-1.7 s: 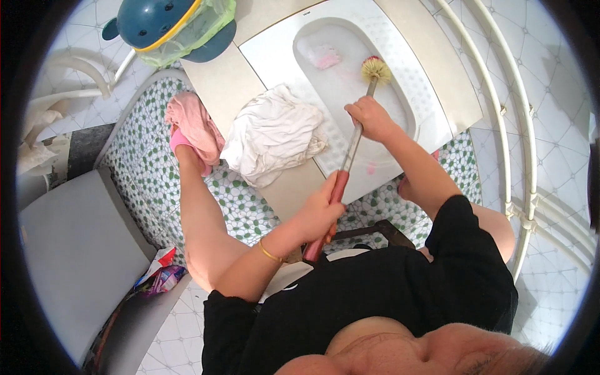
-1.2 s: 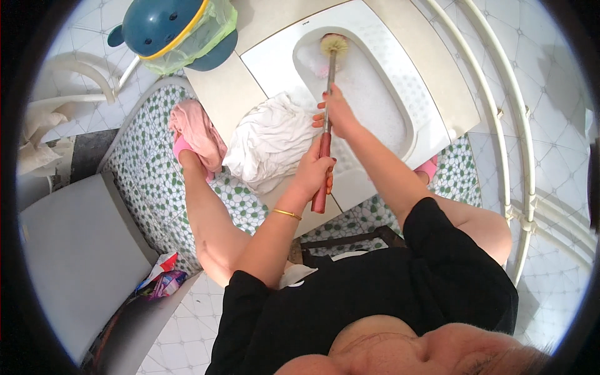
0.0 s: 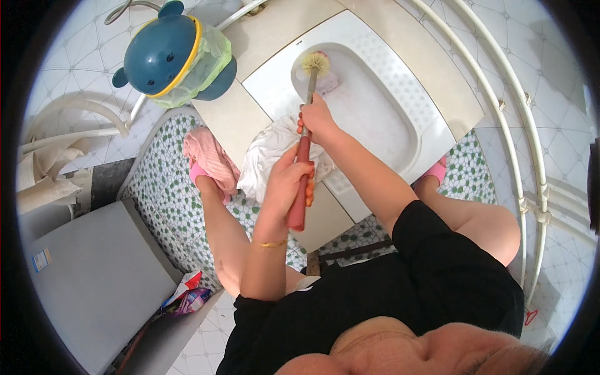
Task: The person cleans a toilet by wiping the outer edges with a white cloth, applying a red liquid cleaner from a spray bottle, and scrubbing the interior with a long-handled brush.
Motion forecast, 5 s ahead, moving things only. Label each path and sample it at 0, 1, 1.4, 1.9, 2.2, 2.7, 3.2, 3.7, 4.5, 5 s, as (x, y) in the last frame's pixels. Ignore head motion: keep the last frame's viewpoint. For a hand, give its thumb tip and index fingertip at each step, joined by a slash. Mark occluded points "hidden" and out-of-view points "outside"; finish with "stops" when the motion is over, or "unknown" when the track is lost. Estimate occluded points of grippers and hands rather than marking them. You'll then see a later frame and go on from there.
toilet brush with long red handle: (306, 136) (339, 135) (328, 130) (334, 146) (324, 136) (347, 140) (413, 186) (370, 130) (348, 136) (363, 137)
left hand: (309, 167)/(309, 142) (348, 174)/(349, 152) (332, 145)/(333, 146) (351, 170)/(350, 162) (338, 155)/(339, 149) (361, 156)/(360, 154) (401, 204)/(406, 199) (376, 170)/(373, 155) (366, 163)/(369, 168) (392, 177)/(390, 190)
right hand: (303, 109)/(305, 96) (333, 107)/(332, 100) (321, 112)/(317, 113) (316, 120)/(312, 120) (313, 115)/(307, 117) (332, 121)/(329, 121) (396, 187)/(388, 164) (349, 108)/(346, 107) (334, 114)/(334, 112) (348, 111)/(346, 110)

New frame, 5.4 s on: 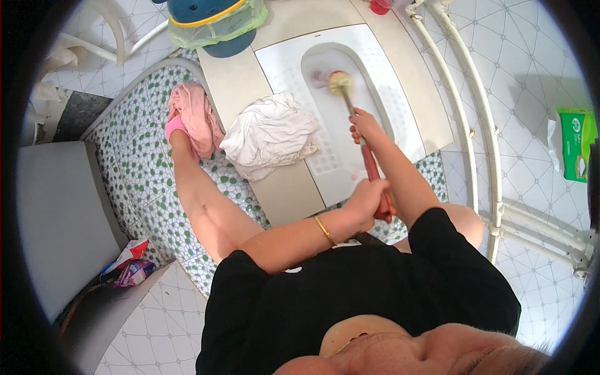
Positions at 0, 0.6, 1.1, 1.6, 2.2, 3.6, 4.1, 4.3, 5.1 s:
toilet brush with long red handle: (363, 142) (344, 122) (354, 188) (355, 160) (326, 114) (340, 116) (371, 162) (390, 205) (391, 213)
left hand: (389, 182)/(391, 191) (367, 152)/(365, 156) (349, 242)/(346, 242) (361, 207)/(353, 213) (338, 129)/(342, 135) (350, 131)/(357, 137) (412, 210)/(417, 222) (416, 258)/(412, 254) (421, 265)/(416, 259)
right hand: (349, 119)/(350, 110) (333, 105)/(330, 102) (357, 160)/(360, 153) (353, 132)/(356, 125) (317, 100)/(315, 100) (328, 104)/(326, 102) (344, 139)/(339, 133) (372, 189)/(363, 176) (368, 191)/(363, 185)

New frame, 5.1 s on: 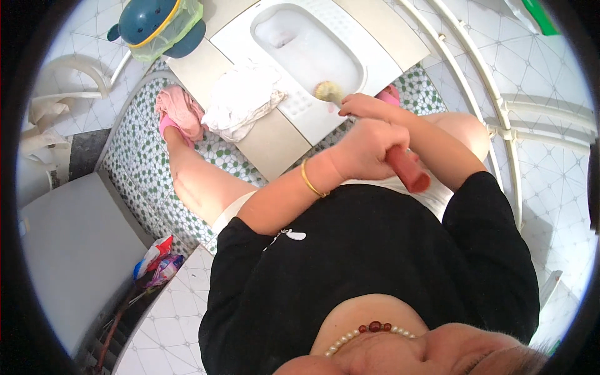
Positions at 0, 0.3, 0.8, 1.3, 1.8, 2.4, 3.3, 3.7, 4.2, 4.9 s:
toilet brush with long red handle: (366, 124) (313, 132) (283, 155) (290, 126) (293, 87) (283, 72) (290, 82) (303, 93) (299, 94) (323, 46)
left hand: (406, 162)/(393, 154) (338, 161)/(327, 164) (267, 206)/(260, 207) (283, 160)/(270, 143) (251, 72)/(254, 85) (260, 36)/(261, 47) (256, 68)/(260, 78) (295, 118)/(291, 115) (268, 112)/(272, 112) (352, 36)/(342, 39)
right hand: (346, 116)/(341, 113) (322, 110)/(307, 107) (302, 138)/(295, 129) (296, 116)/(298, 108) (306, 90)/(305, 85) (290, 85)/(293, 81) (303, 87)/(302, 80) (307, 85)/(304, 82) (309, 89)/(307, 86) (288, 47)/(285, 46)

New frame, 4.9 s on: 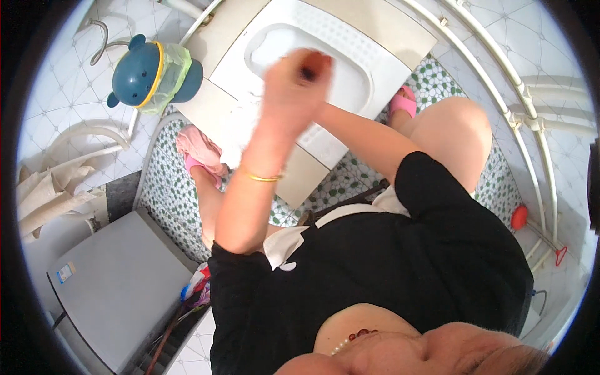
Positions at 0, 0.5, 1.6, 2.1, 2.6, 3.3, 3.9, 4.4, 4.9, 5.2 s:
toilet brush with long red handle: (309, 77) (291, 82) (279, 93) (284, 118) (293, 95) (274, 94) (287, 103) (280, 103) (369, 125) (322, 89)
left hand: (328, 68)/(317, 76) (241, 62)/(242, 82) (258, 127)/(260, 125) (239, 139)/(242, 138) (290, 134)/(287, 115) (282, 135)/(283, 131) (311, 129)/(310, 128) (300, 133)/(300, 132) (403, 161)/(403, 158) (379, 124)/(381, 107)
right hand: (280, 79)/(277, 78) (309, 92)/(308, 89) (291, 85)/(288, 82) (307, 107)/(306, 103) (292, 79)/(292, 77) (272, 86)/(272, 85) (273, 96)/(274, 97) (271, 96)/(271, 98) (362, 126)/(356, 123) (311, 86)/(311, 88)

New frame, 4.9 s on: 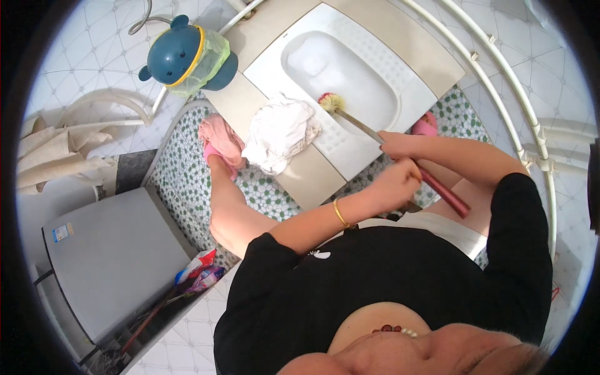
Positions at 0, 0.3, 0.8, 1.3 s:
toilet brush with long red handle: (388, 145) (348, 103) (405, 140) (386, 129)
left hand: (417, 184)/(418, 181) (400, 146)/(405, 130) (422, 164)/(433, 150) (389, 118)/(385, 124)
right hand: (382, 146)/(377, 142) (338, 99)/(338, 101) (400, 141)/(396, 136) (434, 159)/(415, 145)

